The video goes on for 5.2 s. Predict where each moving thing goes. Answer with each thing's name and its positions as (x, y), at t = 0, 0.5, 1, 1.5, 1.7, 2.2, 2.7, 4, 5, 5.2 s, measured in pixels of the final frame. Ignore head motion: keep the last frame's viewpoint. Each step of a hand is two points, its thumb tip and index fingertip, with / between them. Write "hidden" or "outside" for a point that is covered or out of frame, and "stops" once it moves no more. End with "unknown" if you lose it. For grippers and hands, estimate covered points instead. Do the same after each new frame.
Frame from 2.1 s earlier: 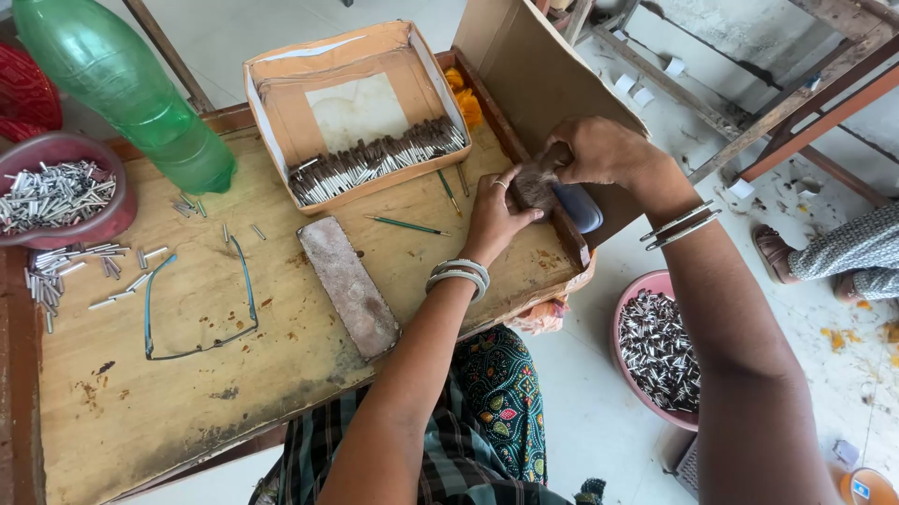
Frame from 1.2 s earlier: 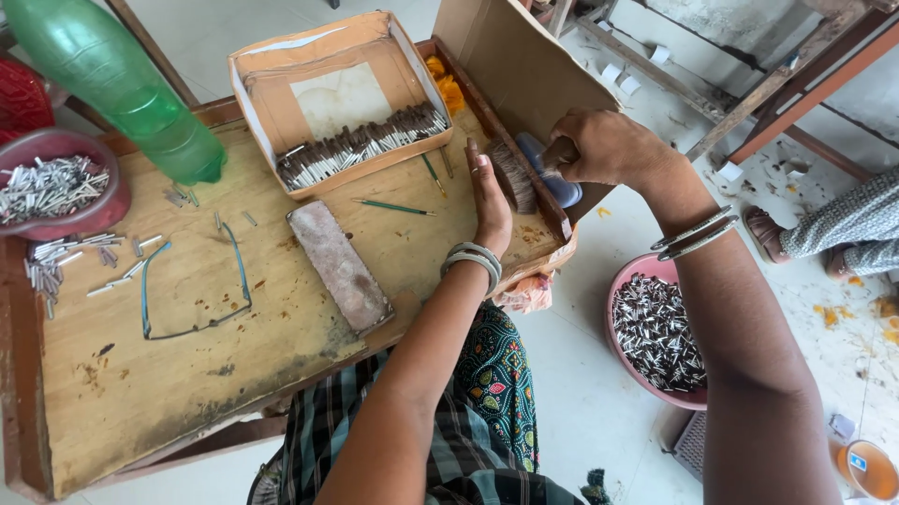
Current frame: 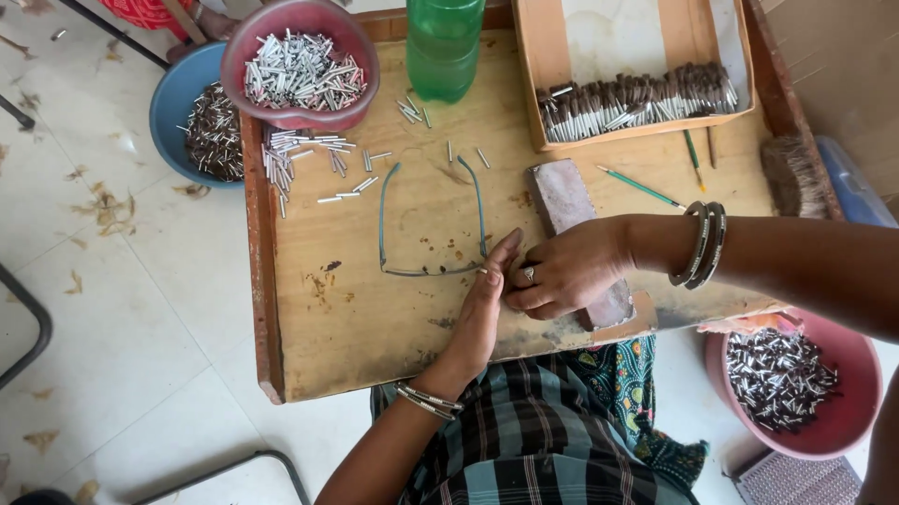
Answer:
dark brown bristle bundle: (517, 275) (511, 287) (519, 282) (517, 284) (531, 281) (535, 277) (541, 277) (535, 272) (531, 265) (529, 256)
left hand: (492, 267)/(516, 234) (489, 264)/(510, 230) (487, 281)/(504, 229) (497, 291)/(508, 230) (484, 285)/(491, 231) (509, 268)/(510, 214) (556, 311)/(520, 223) (501, 217)/(492, 181) (527, 246)/(491, 167) (533, 252)/(480, 181)
right hand: (552, 304)/(526, 304) (556, 307)/(515, 320) (559, 312)/(543, 240) (516, 317)/(523, 241) (539, 308)/(525, 254) (553, 305)/(539, 264) (564, 303)/(548, 266) (535, 247)/(519, 217) (550, 231)/(541, 212) (542, 164)/(543, 148)

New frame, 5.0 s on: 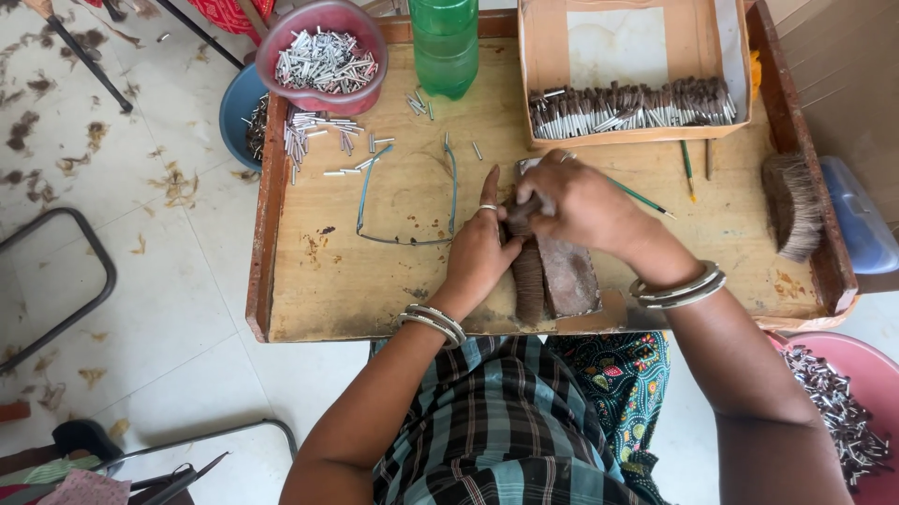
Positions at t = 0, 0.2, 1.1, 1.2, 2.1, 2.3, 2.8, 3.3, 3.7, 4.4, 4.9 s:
dark brown bristle bundle: (525, 264) (524, 255) (512, 243) (528, 237) stops
blue plastic glasses case: (858, 215) (858, 215) (858, 215) (858, 215) (858, 215) (858, 215) (858, 215) (840, 183) (897, 170) (793, 203) (792, 230)
left hand: (520, 245)/(488, 167) (521, 247)/(475, 178) (475, 186)/(473, 154) (464, 197)/(462, 157) (524, 310)/(512, 254) (504, 297)/(499, 246) (468, 288)/(466, 253) (437, 269)/(422, 235) (440, 270)/(425, 232) (440, 274)/(422, 236) (404, 257)/(392, 226)
right hand: (535, 227)/(525, 207) (528, 163)/(527, 147) (538, 203)/(520, 166) (557, 218)/(548, 182) (584, 301)/(591, 271) (576, 301)/(589, 267) (661, 379)/(688, 353) (851, 212)/(888, 197) (885, 217)/outside (779, 242)/(840, 215) (666, 358)/(673, 356)

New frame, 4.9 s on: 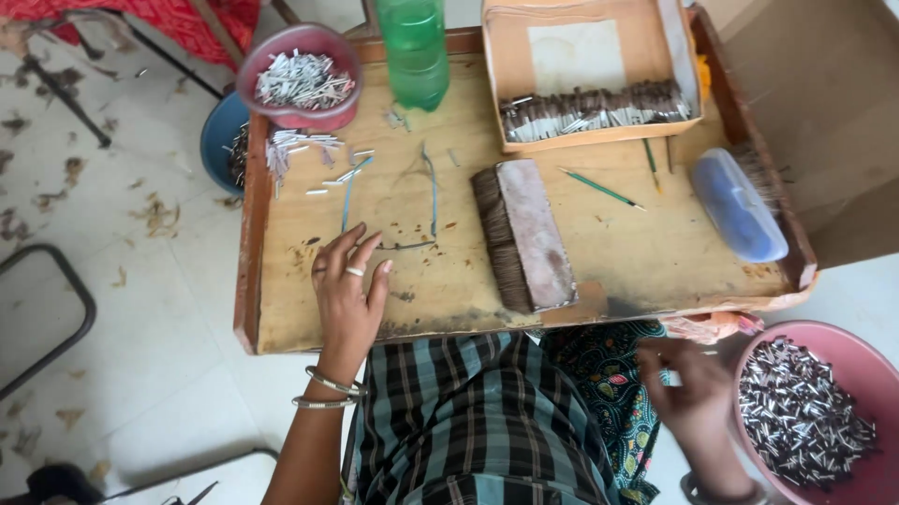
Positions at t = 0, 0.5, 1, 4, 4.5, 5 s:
blue-framed eyeglasses: (391, 219) (417, 213) (440, 254) hidden hidden hidden
left hand: (386, 264)/(373, 235) (372, 206)/(357, 178) (453, 316)/(430, 285) (384, 373)/(379, 318) (429, 165)/(409, 154) (283, 323)/(277, 321)
right hand: (645, 349)/(651, 346) (510, 357)/(513, 328) (450, 315)/(441, 297) unknown

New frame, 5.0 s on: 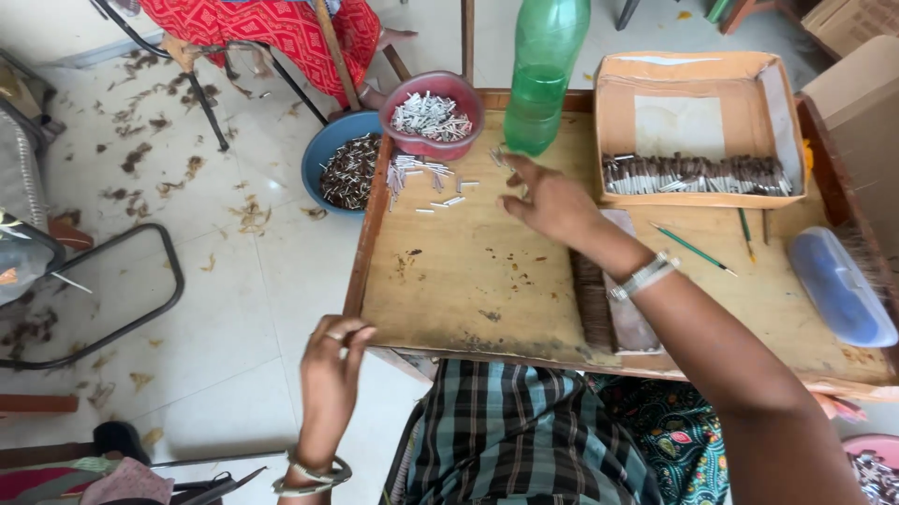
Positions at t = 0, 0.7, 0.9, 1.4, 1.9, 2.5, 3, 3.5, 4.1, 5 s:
small dark pink plastic bowl: (433, 116) (474, 133) (495, 160) (505, 185) (521, 176) (537, 188) (533, 189) (462, 113) (449, 123) (442, 145)
heap of small silver tubes: (430, 118) (478, 143) (498, 165) (490, 215) (488, 218) (495, 236) (483, 246) stops
left hand: (376, 330)/(369, 326) (450, 316)/(410, 257) (492, 303)/(444, 237) (508, 274)/(446, 215) (510, 275)/(447, 213) (509, 279)/(448, 215) (498, 277)/(440, 217) (462, 169)/(446, 151) (488, 229)/(481, 199) (557, 327)/(550, 300)
right hand: (503, 205)/(505, 159) (515, 182)/(524, 153) (538, 204)/(546, 179) (540, 234)/(540, 214) (537, 224)/(557, 207) (583, 230)/(586, 221) (572, 231)/(583, 210) (485, 146)/(500, 134) (502, 177)/(512, 134) (638, 410)/(643, 404)

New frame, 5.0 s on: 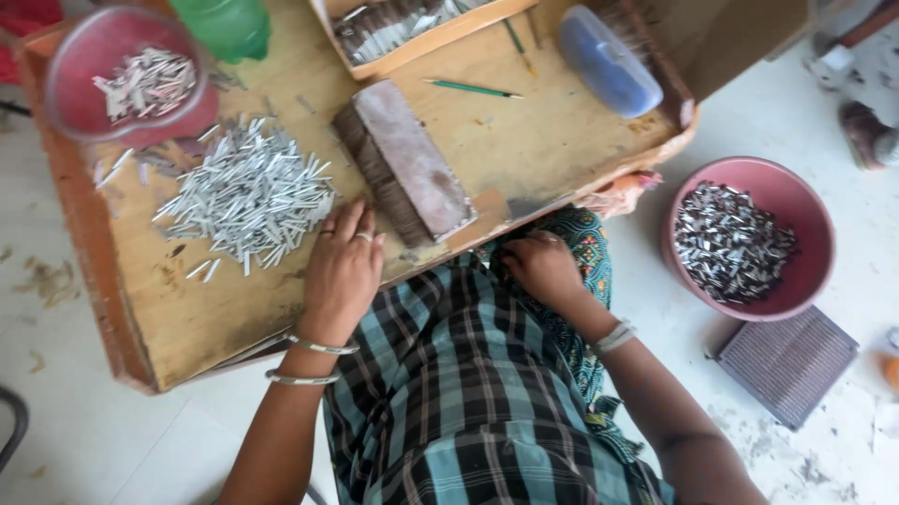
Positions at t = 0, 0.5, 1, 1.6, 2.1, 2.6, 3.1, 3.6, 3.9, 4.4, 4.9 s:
left hand: (380, 234)/(364, 211) (372, 246)/(359, 219) (385, 235)/(367, 213) (388, 249)/(370, 216) (367, 319)/(348, 277) (306, 376)/(311, 358) (344, 320)/(351, 291) (341, 240)/(348, 192) (346, 266)/(350, 209) (401, 277)/(361, 222) (419, 258)/(387, 189)
right hand: (509, 261)/(512, 253) (466, 253)/(464, 242) (623, 213)/(622, 211) (524, 240)/(521, 226) (410, 215)/(401, 193) (358, 149)/(346, 131) (379, 184)/(378, 173) (431, 264)/(420, 241) (428, 261)/(423, 243) (422, 252)/(422, 239) (421, 245)/(419, 231)

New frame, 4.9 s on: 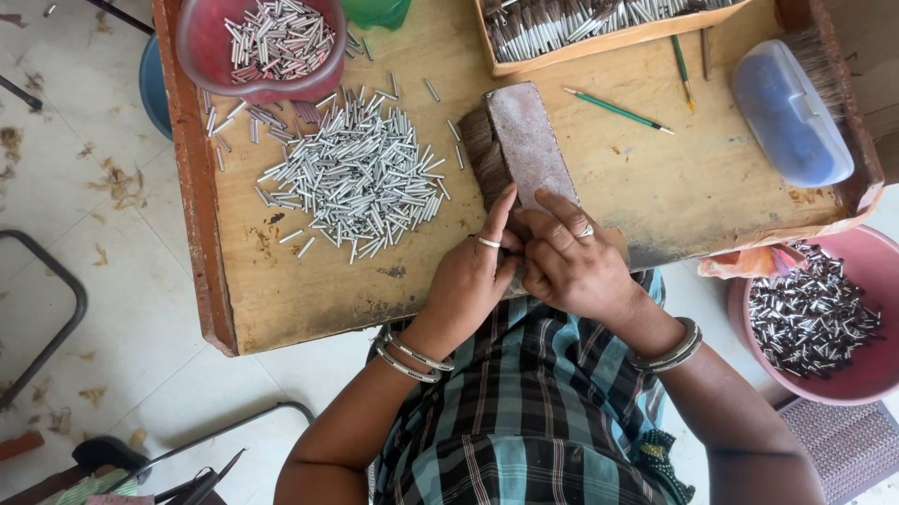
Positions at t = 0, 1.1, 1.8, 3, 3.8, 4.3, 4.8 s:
small tuft of brown bristles: (518, 236) (545, 278) (550, 266) (553, 289) (573, 310) (568, 308) hidden
small silver metal tube: hidden hidden hidden (536, 292) (555, 309) (553, 306) hidden
left hand: (518, 265)/(507, 188) (525, 287)/(535, 287) (412, 235)/(405, 226) (529, 293)/(534, 279) (545, 316)/(538, 283) (544, 315)/(537, 272) (480, 274)/(465, 232)
right hand: (530, 256)/(532, 242) (537, 294)/(545, 287) (551, 271)/(553, 265) (554, 307)/(548, 288) (568, 323)/(573, 302) (566, 319)/(572, 304) (533, 271)/(535, 265)

